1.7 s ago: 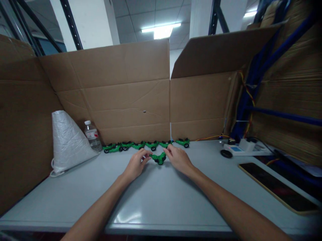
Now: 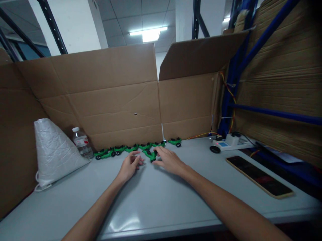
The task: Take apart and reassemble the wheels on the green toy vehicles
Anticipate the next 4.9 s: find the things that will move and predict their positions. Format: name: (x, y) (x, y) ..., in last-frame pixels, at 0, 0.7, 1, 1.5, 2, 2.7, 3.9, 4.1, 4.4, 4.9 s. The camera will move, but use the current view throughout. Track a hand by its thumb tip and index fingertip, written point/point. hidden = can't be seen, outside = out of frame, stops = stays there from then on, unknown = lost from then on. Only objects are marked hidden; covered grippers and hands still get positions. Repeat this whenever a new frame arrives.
green toy vehicle with black wheels: (150, 155) (187, 140) (187, 141) (187, 140) (184, 140) (189, 143) stops
left hand: (141, 155)/(140, 153) (141, 157)/(140, 154) (141, 158)/(140, 155) (139, 157)/(139, 154) (138, 158)/(139, 156) (133, 163)/(137, 159) (135, 164)/(139, 164) (135, 164)/(139, 163) (135, 163)/(139, 162) (143, 167)/(146, 165)
right hand: (156, 161)/(154, 153) (193, 145)/(192, 140) (194, 145)/(193, 138) (191, 143)/(193, 136) (183, 142)/(184, 139) (174, 146)/(172, 144) (170, 145)/(170, 147) (167, 149)/(169, 152) (162, 158)/(165, 158) (159, 166)/(163, 166)

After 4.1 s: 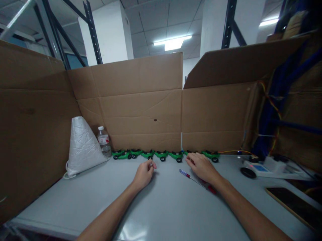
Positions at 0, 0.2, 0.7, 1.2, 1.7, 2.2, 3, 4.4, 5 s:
green toy vehicle with black wheels: (119, 154) (119, 154) (119, 154) (119, 154) (119, 154) (125, 154) stops
left hand: (151, 169)/(155, 169) (151, 168)/(155, 169) (158, 174)/(162, 173) (158, 172)/(161, 171) (158, 164)/(159, 167) (124, 149)/(126, 148) (117, 158)/(121, 149) (120, 157)/(119, 151) (120, 157)/(121, 150)
right hand: (186, 160)/(188, 163) (180, 169)/(183, 169) (175, 176)/(179, 177) (182, 171)/(184, 171) (186, 167)/(186, 167) (187, 166)/(188, 165) (181, 167)/(182, 166) (181, 167)/(181, 167) (182, 164)/(183, 164)

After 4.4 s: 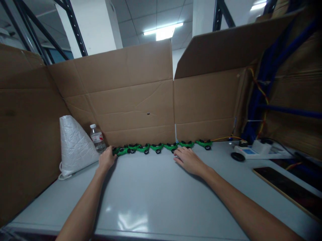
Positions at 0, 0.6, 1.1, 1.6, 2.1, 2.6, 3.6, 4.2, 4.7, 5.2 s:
green toy vehicle with black wheels: (116, 151) (118, 150) (132, 141) (158, 156) (159, 158) (158, 158) (151, 158) (158, 160) stops
left hand: (115, 154)/(115, 148) (115, 154)/(117, 147) (131, 146)/(132, 138) (160, 162)/(159, 150) (161, 161)/(157, 155) (159, 159)/(155, 156) (159, 157)/(155, 155) (161, 159)/(156, 157) (159, 158)/(155, 157) (157, 155)/(156, 157)
right hand: (175, 158)/(176, 157) (177, 155)/(178, 155) (171, 152)/(171, 151) (165, 154)/(163, 156) (167, 154)/(163, 156) (167, 154)/(166, 157) (165, 158)/(165, 161) (167, 158)/(166, 161) stops

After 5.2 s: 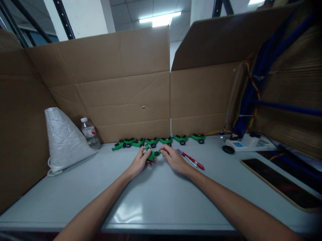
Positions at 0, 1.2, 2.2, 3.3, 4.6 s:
green toy vehicle with black wheels: (152, 155) (152, 154) (152, 155) (148, 151) (157, 160)
left hand: (152, 149)/(150, 151) (151, 149)/(151, 149) (149, 148)/(150, 151) (152, 152)/(148, 145) (157, 156)/(158, 162)

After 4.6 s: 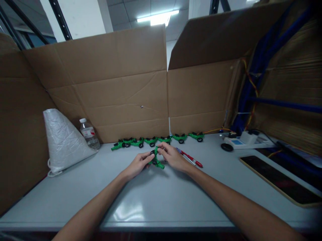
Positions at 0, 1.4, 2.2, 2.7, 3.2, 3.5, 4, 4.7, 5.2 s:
green toy vehicle with black wheels: (156, 159) (149, 156) (146, 152) (148, 151) (148, 152) (149, 152) (150, 156) (158, 166) (159, 167)
purple-handled screwdriver: (185, 157) (185, 157) hidden hidden hidden hidden hidden hidden (170, 144)
left hand: (155, 155)/(157, 160) (149, 149)/(155, 157) (149, 147)/(149, 151) (148, 146)/(145, 150) (150, 149)/(146, 149) (153, 151)/(147, 151) (152, 153)/(146, 152) (158, 162)/(155, 157) (160, 166)/(159, 158)
right hand: (158, 149)/(157, 150) (159, 150)/(157, 151) (163, 151)/(162, 153) (164, 154)/(165, 157) (159, 153)/(155, 146) (160, 150)/(158, 148) (176, 144)/(177, 144) (177, 149)/(177, 148) (166, 138)/(168, 137)

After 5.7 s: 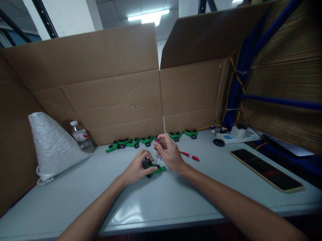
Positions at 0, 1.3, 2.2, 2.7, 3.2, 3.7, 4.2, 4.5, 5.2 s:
right hand: (155, 144)/(158, 141) (152, 147)/(154, 146) (150, 146)/(152, 147) (151, 144)/(154, 144) (153, 142)/(149, 146) (154, 141)/(151, 147) (156, 138)/(154, 144) stops

